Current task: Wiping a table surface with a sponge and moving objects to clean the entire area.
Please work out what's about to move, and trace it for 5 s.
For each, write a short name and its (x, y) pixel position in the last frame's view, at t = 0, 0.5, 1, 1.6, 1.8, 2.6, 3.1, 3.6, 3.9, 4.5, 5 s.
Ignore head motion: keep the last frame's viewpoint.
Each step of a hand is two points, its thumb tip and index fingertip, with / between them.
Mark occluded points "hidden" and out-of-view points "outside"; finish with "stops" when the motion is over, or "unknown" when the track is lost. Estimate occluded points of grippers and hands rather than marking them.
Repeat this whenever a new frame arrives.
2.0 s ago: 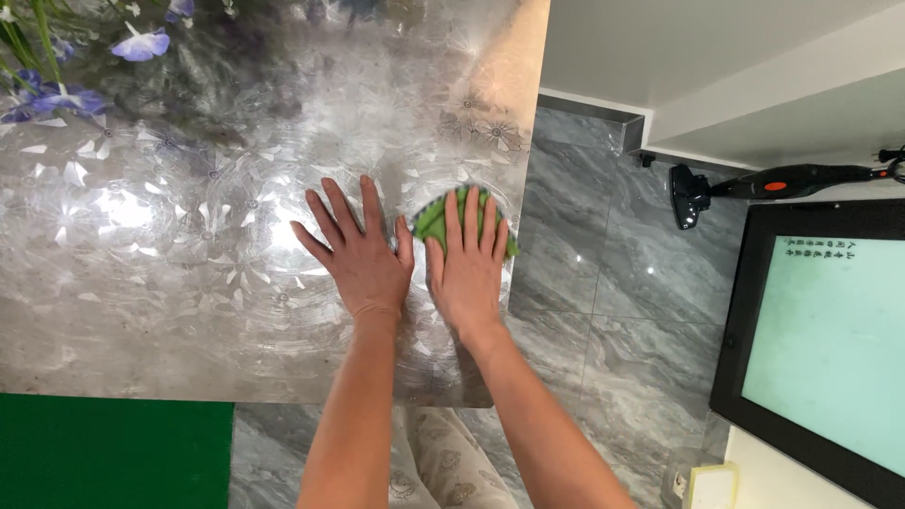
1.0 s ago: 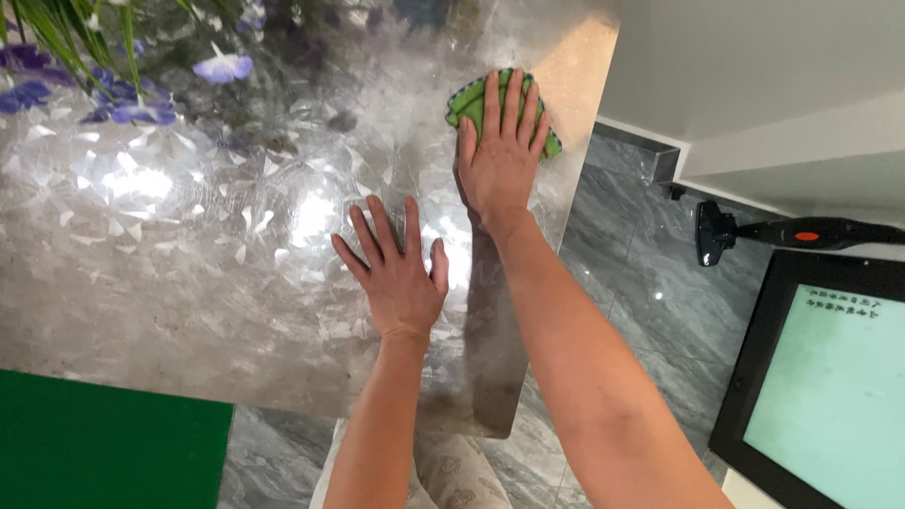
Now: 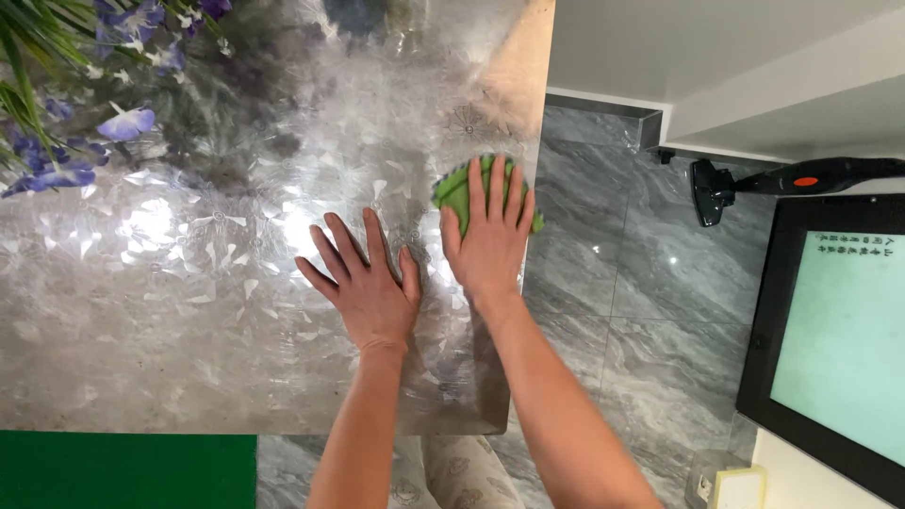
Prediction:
green cleaning cloth: (485, 195) (487, 116) (493, 256) (515, 148) (523, 98) (504, 316) (518, 160) (515, 123) (484, 248) (481, 203) (489, 86)
right hand: (444, 208)/(473, 160) (446, 129)/(476, 81) (459, 264)/(500, 226) (501, 154)/(549, 130) (512, 106)/(548, 89) (493, 322)/(523, 295) (505, 167)/(544, 144) (489, 132)/(527, 94) (444, 255)/(472, 212) (443, 213)/(467, 167) (454, 106)/(469, 53)

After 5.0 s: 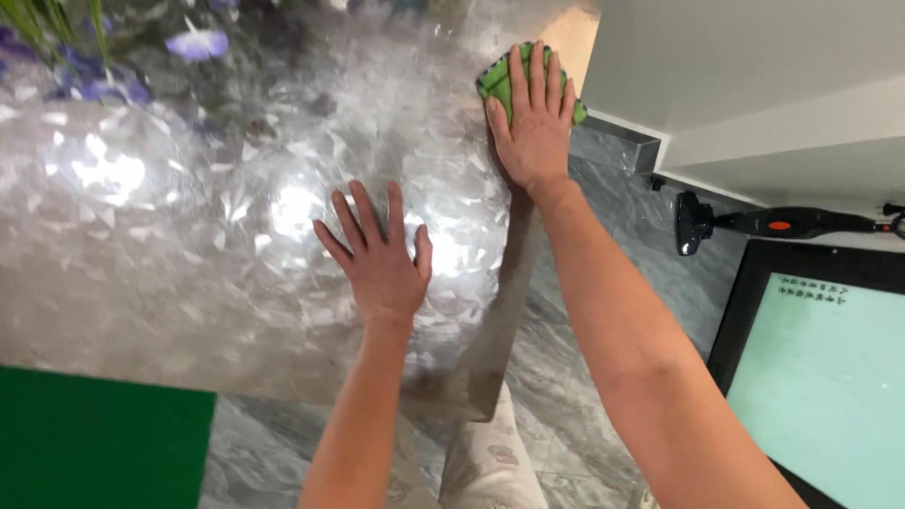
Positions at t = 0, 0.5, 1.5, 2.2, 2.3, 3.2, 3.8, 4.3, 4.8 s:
green cleaning cloth: (529, 86) (513, 248) (478, 318) (432, 395) (427, 395) (385, 394) (388, 378) (222, 360) (427, 382)
left hand: (423, 225)/(392, 183) (416, 227)/(388, 185) (415, 339)/(394, 316) (463, 395)/(423, 384) (461, 373)/(413, 390) (402, 378)/(359, 401) (398, 360)/(362, 399) (237, 333)/(194, 386) (454, 348)/(406, 356)
right hand: (492, 100)/(515, 51) (492, 262)/(527, 219) (462, 342)/(466, 299) (415, 336)/(389, 296) (410, 282)/(390, 239) (395, 255)/(380, 211) stops

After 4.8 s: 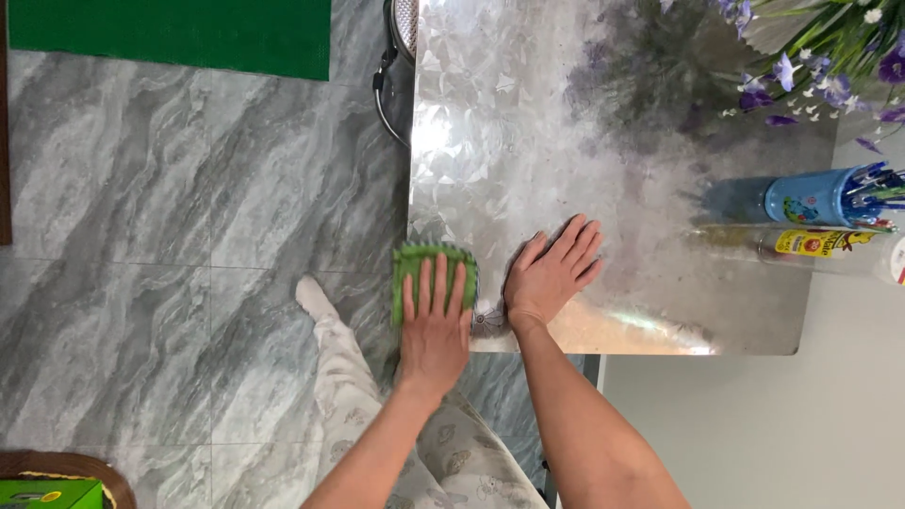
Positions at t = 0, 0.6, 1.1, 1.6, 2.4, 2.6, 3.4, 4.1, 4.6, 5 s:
green cleaning cloth: (434, 284) (450, 188) (466, 134) (434, 304) (475, 141) (487, 104) (426, 281) (437, 106) (425, 314) (435, 227)
left hand: (471, 303)/(463, 259) (493, 206)/(480, 160) (510, 159)/(496, 112) (474, 328)/(464, 285) (520, 167)/(506, 116) (532, 131)/(516, 81) (463, 296)/(418, 256) (457, 114)/(415, 98) (440, 318)/(404, 293) (461, 245)/(413, 214)
right hand: (538, 238)/(579, 218) (534, 241)/(576, 221) (539, 236)/(580, 218) (538, 237)/(579, 218) (533, 241)/(576, 221) (533, 239)/(576, 219) (537, 237)/(577, 219) (547, 241)/(584, 221) (552, 236)/(587, 218) (547, 165)/(585, 148)

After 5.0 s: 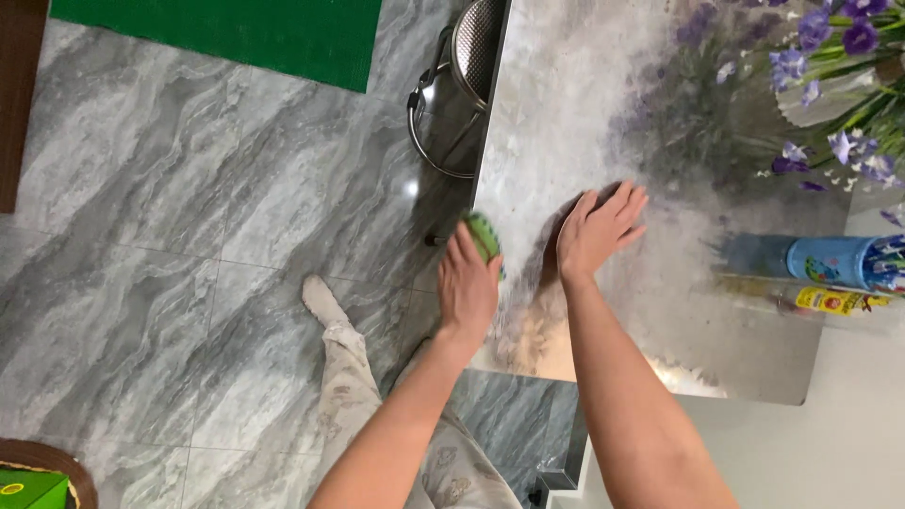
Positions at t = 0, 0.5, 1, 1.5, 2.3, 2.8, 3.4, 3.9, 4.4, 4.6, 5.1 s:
green cleaning cloth: (481, 242) (502, 85) (505, 121) (527, 126) (567, 25) (524, 127) (529, 0) outside outside outside (533, 5)
left hand: (503, 262)/(461, 227) (524, 105)/(481, 70) (542, 150)/(526, 91) (567, 152)/(554, 100) (606, 53)/(588, 2) (561, 152)/(545, 96) (564, 24)/outside outside outside (560, 16)/outside (552, 25)/outside
right hand: (591, 196)/(628, 185) (586, 187)/(627, 177) (586, 191)/(630, 177) (585, 190)/(629, 175) (585, 185)/(630, 173) (581, 188)/(627, 174) (592, 192)/(631, 181) (617, 87)/(664, 68) (631, 30)/(668, 18) (622, 34)/(664, 18) (621, 36)/(662, 19)

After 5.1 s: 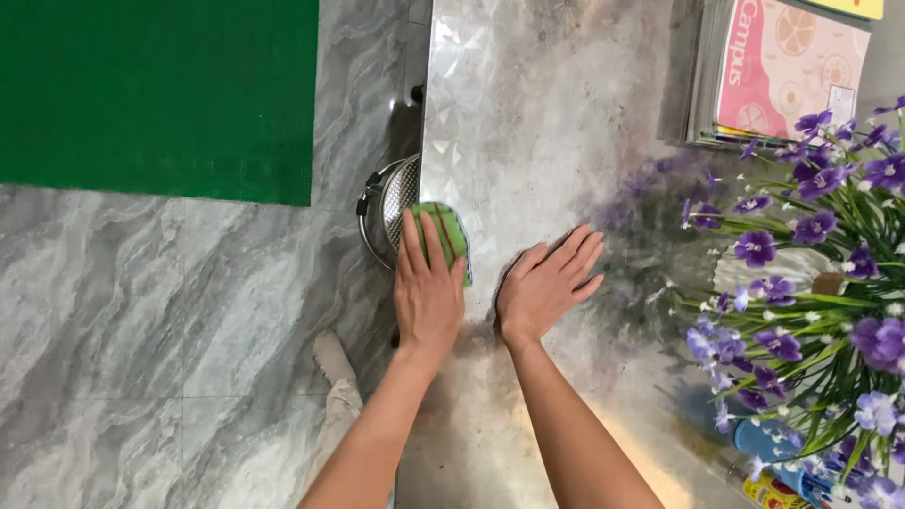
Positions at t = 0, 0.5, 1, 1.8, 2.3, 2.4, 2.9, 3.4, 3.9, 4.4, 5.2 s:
green cleaning cloth: (438, 243) (442, 105) (422, 292) (438, 136) (447, 273) (447, 304) (458, 230) (491, 117) (460, 246) (455, 237) (471, 106)
left hand: (463, 256)/(428, 215) (451, 114)/(417, 75) (433, 308)/(404, 265) (456, 148)/(413, 122) (492, 297)/(466, 244) (490, 328)/(472, 276) (499, 251)/(484, 200) (537, 139)/(515, 83) (503, 267)/(485, 214) (500, 259)/(482, 207) (515, 142)/(498, 79)

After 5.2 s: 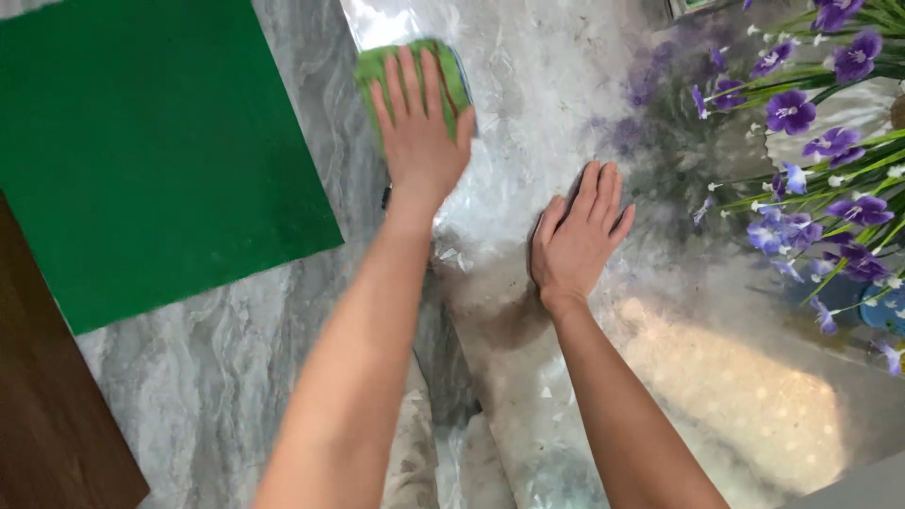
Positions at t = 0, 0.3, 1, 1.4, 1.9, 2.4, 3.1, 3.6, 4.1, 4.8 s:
green cleaning cloth: (414, 93) (462, 247) (477, 132) (500, 11) (453, 124) (384, 25) (427, 198) (371, 8) (385, 37) outside
left hand: (473, 107)/(428, 53) (514, 259)/(477, 207) (527, 155)/(501, 99) (551, 41)/outside (503, 149)/(477, 85) (428, 37)/outside (454, 202)/(395, 177) (397, 8)/outside (441, 51)/outside outside

